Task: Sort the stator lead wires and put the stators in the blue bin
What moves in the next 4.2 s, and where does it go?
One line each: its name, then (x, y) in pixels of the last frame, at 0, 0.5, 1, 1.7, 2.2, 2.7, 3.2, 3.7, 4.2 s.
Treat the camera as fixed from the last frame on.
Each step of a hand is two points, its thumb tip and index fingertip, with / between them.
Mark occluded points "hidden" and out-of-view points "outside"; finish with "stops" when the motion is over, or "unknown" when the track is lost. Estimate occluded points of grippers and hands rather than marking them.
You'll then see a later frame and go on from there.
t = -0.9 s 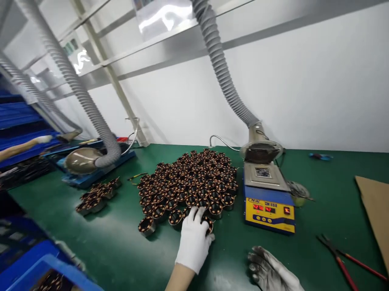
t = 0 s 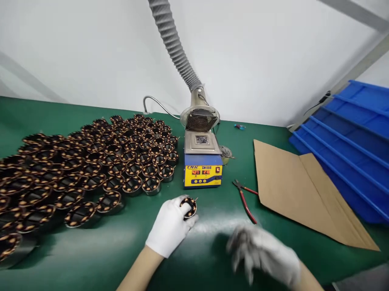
copper-wound stator: (188, 209) (189, 209) (186, 229) (188, 220) (194, 213) (190, 223) (189, 219) (184, 222) (184, 223)
left hand: (195, 215)/(193, 212) (195, 215)/(192, 211) (195, 226)/(192, 223) (181, 197)/(185, 196) (183, 209)/(180, 191) (165, 192)/(167, 192) (166, 194)/(171, 189) (173, 200)/(174, 196) (178, 199)/(177, 192)
right hand: (246, 239)/(235, 241) (259, 250)/(243, 238) (194, 213)/(181, 215) (193, 212)/(182, 211) (199, 202)/(184, 208) (194, 210)/(181, 215) (179, 228)/(186, 205) (176, 230)/(182, 219) (177, 231)/(182, 223)

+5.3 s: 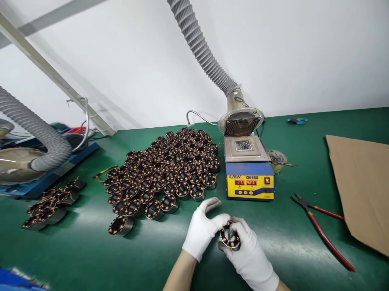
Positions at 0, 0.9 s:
left hand: (228, 216)/(221, 203) (226, 217)/(222, 215)

